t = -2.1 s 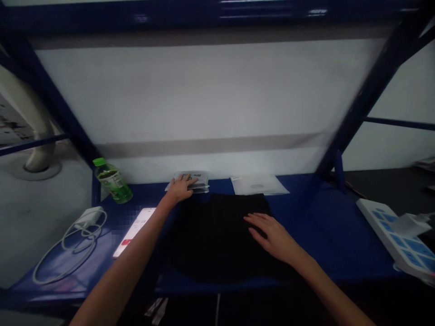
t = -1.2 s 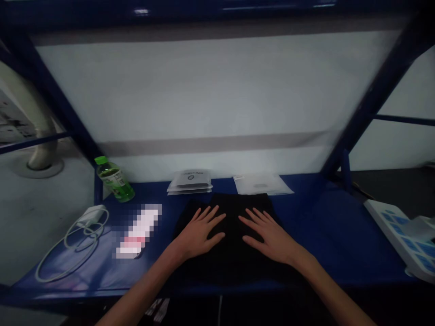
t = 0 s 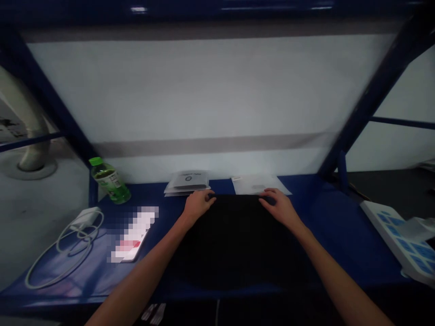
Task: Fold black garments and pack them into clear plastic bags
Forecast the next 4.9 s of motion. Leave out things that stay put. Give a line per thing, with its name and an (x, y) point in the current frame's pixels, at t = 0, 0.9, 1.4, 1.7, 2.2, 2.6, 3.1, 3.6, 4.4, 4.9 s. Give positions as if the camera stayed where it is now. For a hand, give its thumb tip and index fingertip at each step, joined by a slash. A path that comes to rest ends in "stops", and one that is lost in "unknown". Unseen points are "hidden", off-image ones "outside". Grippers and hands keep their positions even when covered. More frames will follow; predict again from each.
black garment: (237, 231) (237, 237) (237, 244) (237, 230) (233, 226) (224, 230) (222, 228) (242, 223) (242, 223) (265, 218)
left hand: (215, 198)/(214, 194) (210, 222)/(215, 217) (197, 276)/(199, 260) (196, 238)/(196, 243) (198, 220)/(196, 220) (190, 247)/(193, 242) (190, 220)/(185, 235) (236, 231)/(239, 216) (221, 222)/(216, 208) (266, 218)/(268, 203)
right hand: (261, 199)/(260, 197) (270, 227)/(262, 220) (287, 271)/(279, 262) (286, 238)/(281, 236) (272, 226)/(271, 220) (229, 236)/(223, 220) (223, 239)/(215, 225) (273, 233)/(266, 217) (272, 237)/(265, 219) (301, 235)/(296, 219)

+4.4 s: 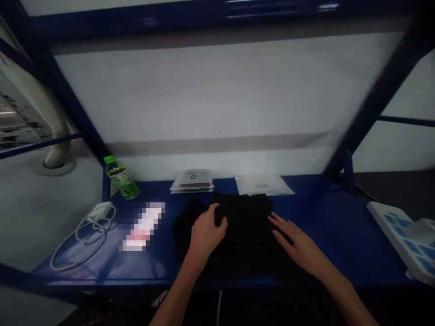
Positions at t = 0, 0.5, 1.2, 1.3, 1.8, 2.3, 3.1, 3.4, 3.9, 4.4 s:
black garment: (245, 220) (266, 215) (274, 221) (262, 220) (258, 219) (258, 219) (260, 218) (259, 219) (255, 219) (243, 216)
clear plastic bag: (264, 185) (264, 185) (264, 185) (264, 185) (264, 185) (264, 184) (225, 197) (225, 198) (233, 196) (229, 195)
left hand: (224, 218)/(220, 205) (267, 215)/(270, 201) (269, 224)/(269, 211) (247, 215)/(247, 205) (228, 216)/(228, 205) (245, 194)/(246, 191) (221, 217)/(226, 215) (221, 218)/(230, 211) (228, 222)/(238, 211) (227, 220)/(234, 212)
right hand: (274, 234)/(268, 217) (303, 233)/(299, 218) (296, 223)/(291, 212) (276, 221)/(268, 207) (253, 236)/(245, 217) (253, 235)/(246, 217) (260, 246)/(248, 217) (264, 234)/(251, 220) (261, 233)/(249, 219) (245, 227)/(233, 209)

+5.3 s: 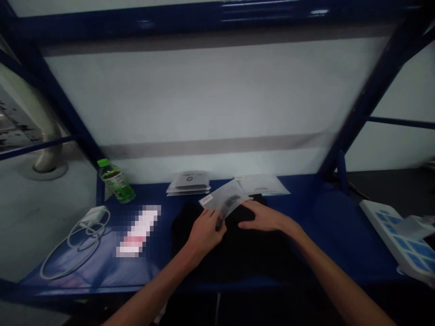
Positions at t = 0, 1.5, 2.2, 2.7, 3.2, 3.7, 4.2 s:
left hand: (222, 222)/(222, 223) (218, 220)/(219, 221) (217, 221)/(218, 222) (217, 220)/(218, 221) (219, 220)/(220, 222) (216, 216)/(215, 213) (214, 213)/(213, 209)
right hand: (239, 227)/(233, 203) (237, 210)/(228, 199) (249, 212)/(236, 204) (253, 220)/(242, 210) (254, 215)/(240, 208) (260, 219)/(245, 212) (239, 225)/(233, 219)

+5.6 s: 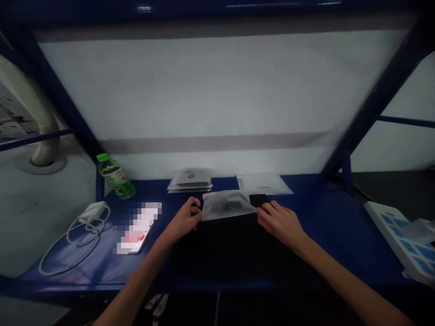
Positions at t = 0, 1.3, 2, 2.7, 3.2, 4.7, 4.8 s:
black garment: (231, 206) (207, 160) (194, 172) stops
clear plastic bag: (228, 205) (204, 159) (192, 172) stops
left hand: (205, 215)/(202, 209) (194, 169)/(203, 155) (204, 194)/(207, 176) unknown
right hand: (260, 215)/(258, 214) (259, 238)/(257, 219) (257, 231)/(254, 213) (240, 237)/(236, 213) unknown

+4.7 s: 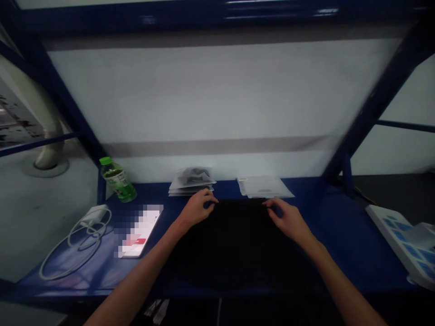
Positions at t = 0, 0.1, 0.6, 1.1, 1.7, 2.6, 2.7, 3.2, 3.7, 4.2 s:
black garment: (239, 235) (239, 236) (239, 239) (237, 242) (235, 228) (227, 230) (227, 229) (242, 226) (246, 227) (240, 227)
left hand: (214, 204)/(219, 204) (212, 211)/(220, 211) (209, 227)/(218, 219) (197, 255)/(198, 255) (197, 221)/(194, 218) (183, 224)/(179, 224) (182, 222)/(180, 223) (218, 213)/(218, 211) (243, 234)/(240, 224) (216, 222)/(212, 228)
right hand: (270, 209)/(265, 207) (272, 216)/(265, 212) (276, 234)/(265, 224) (288, 262)/(279, 256) (274, 229)/(274, 224) (236, 241)/(231, 223) (236, 241)/(231, 223) (268, 237)/(264, 219) (273, 240)/(268, 221) (273, 241)/(268, 221)

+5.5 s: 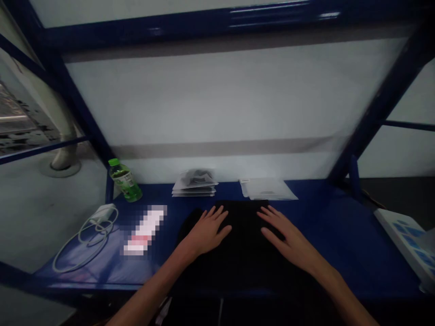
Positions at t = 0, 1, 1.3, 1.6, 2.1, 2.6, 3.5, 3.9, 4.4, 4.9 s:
black garment: (247, 227) (255, 224) (255, 224) (255, 224) (255, 223) (257, 225) (267, 217) (248, 222) (241, 217) (238, 211)
clear plastic bag: (269, 189) (269, 189) (268, 189) (261, 189) (229, 198) (228, 198) (230, 200) (234, 197) (231, 196) (228, 197)
left hand: (231, 227)/(230, 212) (240, 197)/(241, 194) (250, 197)/(251, 194) (243, 195)/(243, 194) (226, 213)/(230, 209) (225, 214)/(231, 211) (228, 216)/(232, 207) (230, 219)/(238, 212) (227, 215)/(230, 208) (227, 217)/(230, 208)
right hand: (264, 231)/(257, 213) (257, 252)/(250, 220) (257, 249)/(249, 220) (259, 252)/(250, 219) (263, 239)/(251, 220) (262, 245)/(251, 220) (276, 225)/(267, 208) (255, 235)/(241, 219) (246, 216)/(238, 205) (237, 208)/(240, 202)

